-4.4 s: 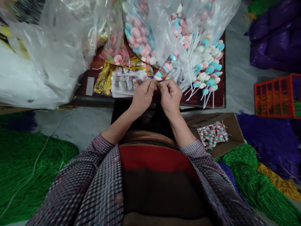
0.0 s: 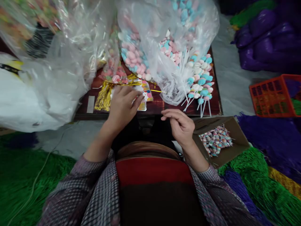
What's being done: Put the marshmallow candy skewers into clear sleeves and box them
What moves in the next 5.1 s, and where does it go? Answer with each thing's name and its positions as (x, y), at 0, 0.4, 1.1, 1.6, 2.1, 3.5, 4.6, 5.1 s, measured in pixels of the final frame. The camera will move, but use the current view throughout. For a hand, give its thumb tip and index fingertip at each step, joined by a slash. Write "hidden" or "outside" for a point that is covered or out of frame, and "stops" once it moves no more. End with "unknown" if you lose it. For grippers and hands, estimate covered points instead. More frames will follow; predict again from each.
clear printed candy sleeve: hidden (135, 97) (149, 95) (158, 106) (164, 106) (150, 94) (155, 97) hidden
pastel marshmallow skewer with yellow candy: hidden hidden hidden hidden hidden (200, 91) (208, 74) (224, 75)
left hand: (142, 96)/(140, 95) (139, 93)/(137, 95) (150, 96)/(149, 94) (157, 102)/(148, 109) (161, 100)/(152, 107) (136, 86)/(137, 103) (157, 88)/(153, 100) (174, 58)/(170, 63)
right hand: (171, 116)/(162, 116) (169, 116)/(161, 117) (154, 96)/(155, 97) (165, 99)/(165, 105) (172, 101)/(171, 114) (255, 93)/(234, 96) (247, 81)/(225, 84) (268, 84)/(247, 85)

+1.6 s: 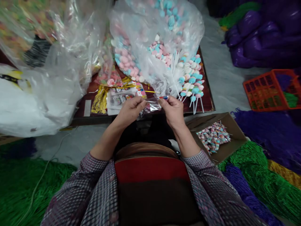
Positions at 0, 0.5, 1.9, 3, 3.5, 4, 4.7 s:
clear printed candy sleeve: (151, 105) (157, 104) (143, 95) (148, 97) hidden hidden (172, 91)
pastel marshmallow skewer with yellow candy: hidden hidden (188, 88) (194, 73) (209, 73) (208, 79) (197, 77)
left hand: (150, 101)/(143, 109) (154, 99)/(147, 106) (130, 88)/(132, 103) (149, 88)/(146, 100) (165, 60)/(162, 65) (167, 61)/(164, 62) (175, 71)/(173, 75)
right hand: (158, 98)/(159, 104) (164, 100)/(165, 112) (233, 86)/(216, 91) (227, 77)/(210, 80) (248, 78)/(231, 81) (242, 83)/(227, 86) (235, 82)/(218, 85)

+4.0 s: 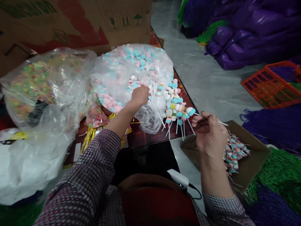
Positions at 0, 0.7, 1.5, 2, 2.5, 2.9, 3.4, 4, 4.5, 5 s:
clear printed candy sleeve: hidden (149, 128) (147, 147) (147, 149) (134, 144) (131, 143) (130, 148) (133, 145) (125, 137) (131, 148)
pastel marshmallow skewer with yellow candy: (182, 109) (167, 114) (153, 132) (145, 141) (136, 139) (146, 126) (142, 126) (149, 124) (151, 133) (138, 125)
small pink marshmallow: hidden (145, 111) (139, 125) (139, 129) (127, 131) (139, 118) (138, 115) (147, 113) (142, 122) (127, 115)
left hand: (148, 92)/(147, 92) (146, 110)/(147, 112) (141, 128)/(148, 127) (136, 130)/(144, 123) (126, 126)/(129, 123) (115, 127)/(121, 120) (119, 140)/(126, 135) (126, 141)/(126, 145) (113, 131)/(117, 142) (116, 143)/(122, 147)
right hand: (213, 112)/(202, 114) (199, 118)/(189, 119) (178, 140)/(169, 138) (159, 162)/(150, 160) (146, 159)/(142, 148) (149, 141)/(153, 141) (135, 145)/(144, 146) (138, 140)/(149, 144) (157, 145)/(157, 150) (141, 146)/(143, 140)

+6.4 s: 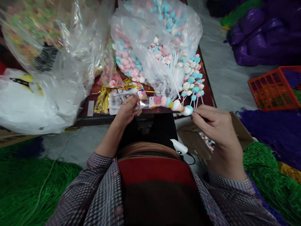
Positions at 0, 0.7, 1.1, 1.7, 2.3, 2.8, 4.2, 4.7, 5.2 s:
clear printed candy sleeve: (147, 102) (148, 101) (148, 102) (149, 104) (156, 108) (153, 108) (159, 116) (157, 114) (146, 102)
pastel marshmallow skewer with yellow candy: (177, 105) (181, 105) (177, 107) (177, 109) (169, 86) (174, 84) (158, 96) (166, 92) (180, 98)
small pink marshmallow: (164, 100) (170, 98) (166, 102) (165, 105) (163, 73) (172, 71) (152, 87) (164, 79) (172, 85)
left hand: (138, 94)/(136, 105) (140, 90)/(139, 104) (141, 90)/(140, 105) (140, 93)/(138, 102) (146, 100)/(141, 109) (143, 100)/(140, 110) (154, 108)/(148, 117) (152, 108)/(145, 116) (142, 100)/(139, 108)
right hand: (190, 113)/(185, 119) (188, 114)/(185, 115) (187, 116)/(184, 118) (188, 115)/(185, 116) (167, 104)/(168, 107) (168, 105)/(166, 104) (156, 115)/(160, 114) (158, 109)/(159, 106) (184, 110)/(181, 113)

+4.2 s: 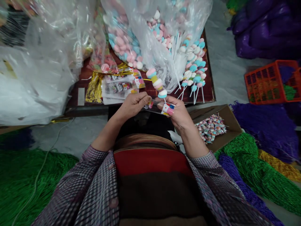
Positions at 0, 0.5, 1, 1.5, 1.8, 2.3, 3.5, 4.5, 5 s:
clear printed candy sleeve: (158, 107) (156, 104) (144, 90) (145, 91) (147, 93) (147, 93) (154, 97) (145, 89) (150, 98)
pastel marshmallow skewer with yellow candy: (158, 84) (167, 79) (183, 86) (174, 95) (177, 97) (182, 96) (169, 67) (179, 90) (176, 100)
small pink marshmallow: (151, 73) (165, 64) (175, 70) (163, 89) (164, 93) (170, 91) (168, 47) (166, 83) (162, 98)
left hand: (153, 97)/(146, 107) (150, 97)/(143, 106) (140, 87)/(136, 97) (140, 86)/(134, 96) (139, 88)/(134, 97) (138, 87)/(133, 97) (146, 94)/(144, 98) (136, 89)/(135, 96) (142, 92)/(138, 102)
right hand: (155, 105)/(159, 104) (157, 99)/(158, 95) (186, 100)/(182, 103) (190, 106)/(184, 106) (194, 104)/(190, 103) (197, 101)/(194, 102) (161, 93)/(161, 92) (192, 101)/(189, 102) (194, 105)/(192, 104)

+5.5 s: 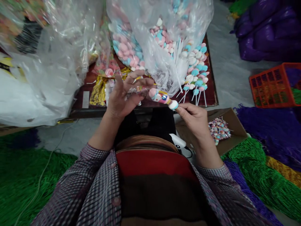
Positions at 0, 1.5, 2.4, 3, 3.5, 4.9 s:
clear printed candy sleeve: (150, 94) (138, 90) (142, 88) (145, 80) (145, 81) (160, 98)
pastel marshmallow skewer with yellow candy: (165, 99) (140, 92) (141, 87) (144, 79) (144, 79) (161, 97)
left hand: (136, 72)/(142, 79) (138, 69)/(143, 73) (157, 93)/(158, 98) (158, 101)/(152, 108) (148, 93)/(150, 93) (159, 103)/(153, 109)
right hand: (174, 108)/(173, 109) (154, 110)/(150, 111) (154, 107)/(152, 108) (159, 104)/(155, 108) (159, 104)/(154, 108) (172, 84)/(159, 78)

